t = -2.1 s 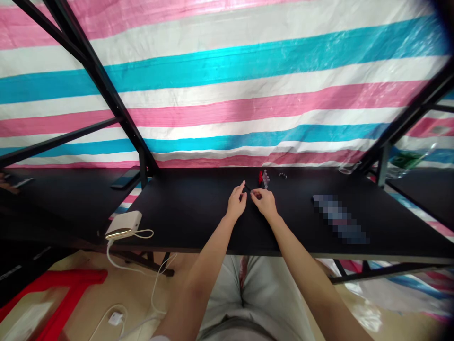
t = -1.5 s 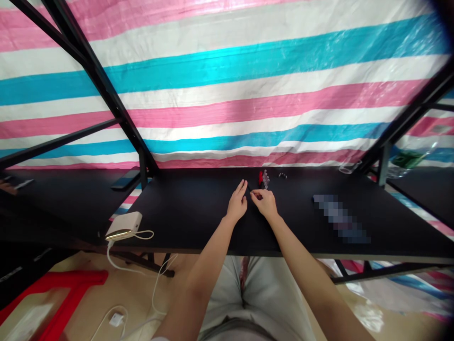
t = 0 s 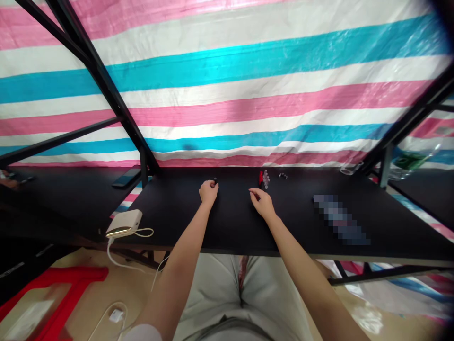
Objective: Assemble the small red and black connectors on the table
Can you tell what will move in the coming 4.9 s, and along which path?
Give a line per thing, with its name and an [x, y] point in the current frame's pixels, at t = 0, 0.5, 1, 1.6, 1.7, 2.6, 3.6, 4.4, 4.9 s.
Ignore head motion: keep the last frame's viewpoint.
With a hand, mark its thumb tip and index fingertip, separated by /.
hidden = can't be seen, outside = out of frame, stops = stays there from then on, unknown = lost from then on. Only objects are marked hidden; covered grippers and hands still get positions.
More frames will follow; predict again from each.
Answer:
small black connector: hidden hidden hidden [253, 187] [248, 188] [233, 189] [245, 187] [236, 182] [220, 182]
left hand: [218, 184]/[217, 184] [218, 186]/[215, 187] [257, 197]/[259, 183] [255, 189]/[256, 187] [251, 189]/[250, 187] [237, 190]/[235, 188] [246, 201]/[242, 182] [230, 193]/[227, 180] [216, 192]/[213, 187]
right hand: [252, 194]/[249, 191] [257, 192]/[253, 189] [267, 191]/[265, 188] [264, 193]/[264, 189] [263, 193]/[263, 189] [253, 192]/[252, 190] [252, 192]/[252, 187] [236, 187]/[238, 187] [221, 186]/[223, 186]

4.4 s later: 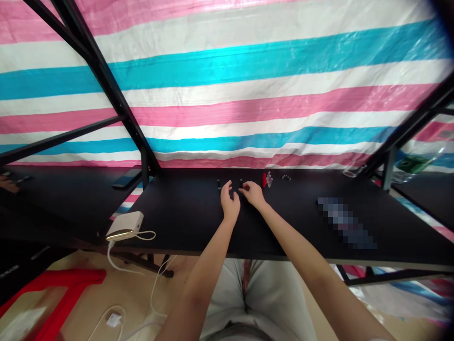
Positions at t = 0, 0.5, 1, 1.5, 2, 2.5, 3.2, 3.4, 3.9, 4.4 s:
small black connector: [241, 184] [224, 184] stops
small red connector: hidden hidden hidden hidden hidden [250, 189] [241, 188] [241, 188] [248, 189] [243, 186]
left hand: [235, 195]/[232, 182] [220, 194]/[217, 189] [221, 194]/[218, 189] [257, 199]/[260, 183] [263, 187]/[266, 182] [248, 192]/[248, 190] [238, 192]/[237, 190] [239, 192]/[237, 190] [246, 197]/[243, 185] [229, 194]/[230, 187]
right hand: [240, 189]/[242, 189] [225, 188]/[226, 187] [226, 190]/[227, 188] [275, 186]/[273, 184] [274, 189]/[273, 186] [265, 192]/[266, 186] [256, 193]/[253, 192] [255, 193]/[251, 191] [253, 193]/[251, 188] [244, 191]/[244, 190]

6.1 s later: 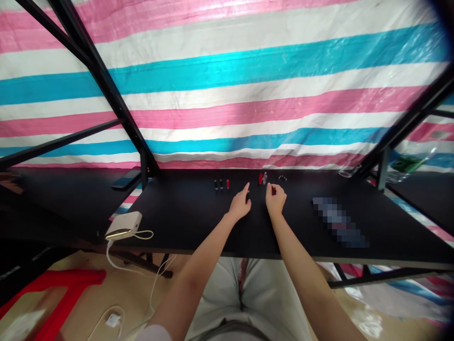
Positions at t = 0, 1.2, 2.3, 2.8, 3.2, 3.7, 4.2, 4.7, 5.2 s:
small red connector: hidden [241, 188] [236, 187] [235, 186] [244, 189] [237, 183] [233, 184] stops
left hand: [249, 200]/[249, 184] [239, 190]/[238, 190] [234, 190]/[233, 189] [234, 190]/[232, 184] [243, 197]/[242, 184] [225, 192]/[225, 189] stops
right hand: [270, 185]/[268, 187] [257, 188]/[260, 183] [251, 193]/[248, 186] [250, 193]/[248, 186] [248, 194]/[247, 188] [237, 189]/[238, 188] [233, 188]/[234, 188] [251, 182]/[251, 183] [259, 181]/[263, 179]

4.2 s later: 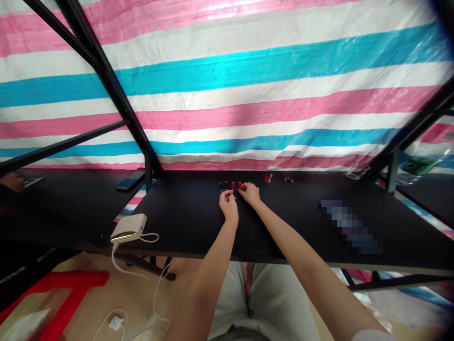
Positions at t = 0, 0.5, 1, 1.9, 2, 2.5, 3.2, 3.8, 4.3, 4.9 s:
small red connector: [266, 179] [266, 179] [266, 178] [266, 191] [263, 192] [251, 197] [248, 192] [253, 193] [253, 188] [247, 186]
gray connector insert: [270, 178] [270, 178] [271, 177] [270, 191] [267, 193] [262, 192] [254, 191] hidden hidden hidden
left hand: [231, 195]/[232, 192] [232, 196]/[233, 193] [233, 195]/[234, 192] [238, 195]/[239, 192] [243, 196]/[244, 191] [250, 199]/[252, 195] [245, 195]/[244, 192] [250, 200]/[250, 187] [237, 197]/[238, 191] [235, 197]/[236, 192]
right hand: [239, 190]/[241, 190] [258, 183]/[258, 185] [265, 183]/[270, 181] [265, 194]/[266, 196] [263, 195]/[264, 196] [253, 199]/[252, 199] [257, 194]/[255, 191] [255, 196]/[254, 193] [250, 191]/[252, 191] [251, 190]/[253, 190]

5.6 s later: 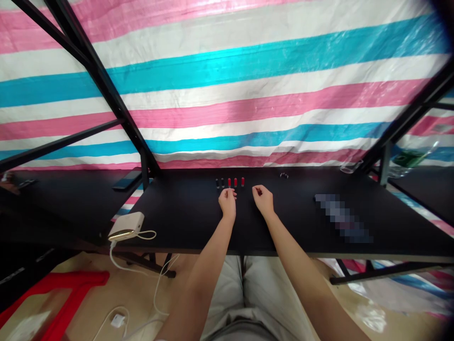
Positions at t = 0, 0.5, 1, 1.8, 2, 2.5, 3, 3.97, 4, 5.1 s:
small red connector: [243, 181] [243, 181] [243, 181] [243, 181] [243, 181] [243, 182] [243, 184] [233, 189] [235, 189] [248, 185]
gray connector insert: hidden hidden hidden hidden hidden hidden hidden [243, 186] [243, 186] [252, 185]
right hand: [254, 188]/[253, 189] [255, 188]/[253, 190] [254, 189]/[253, 190] [245, 195]/[244, 189] [241, 194]/[240, 187] [242, 193]/[241, 187] [247, 191]/[247, 192] [247, 193]/[245, 191] [247, 193]/[245, 191] [248, 188]/[248, 188]

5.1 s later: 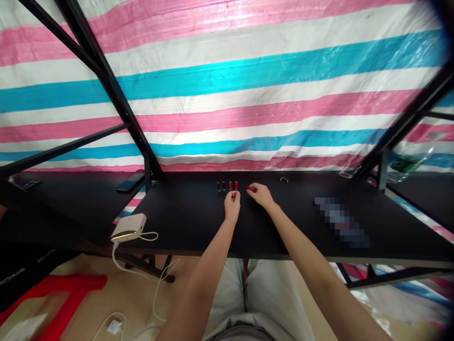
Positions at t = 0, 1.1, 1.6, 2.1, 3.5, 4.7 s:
small red connector: [236, 185] [236, 185] [236, 185] [236, 185] [241, 191] [242, 193]
small red connector: [249, 188] [258, 177] stops
gray connector insert: [253, 188] hidden [262, 175] stops
right hand: [249, 191]/[249, 190] [259, 181]/[259, 179] [261, 181]/[260, 179] [261, 183]/[262, 178] [251, 192]/[249, 195] [249, 192]/[248, 198]

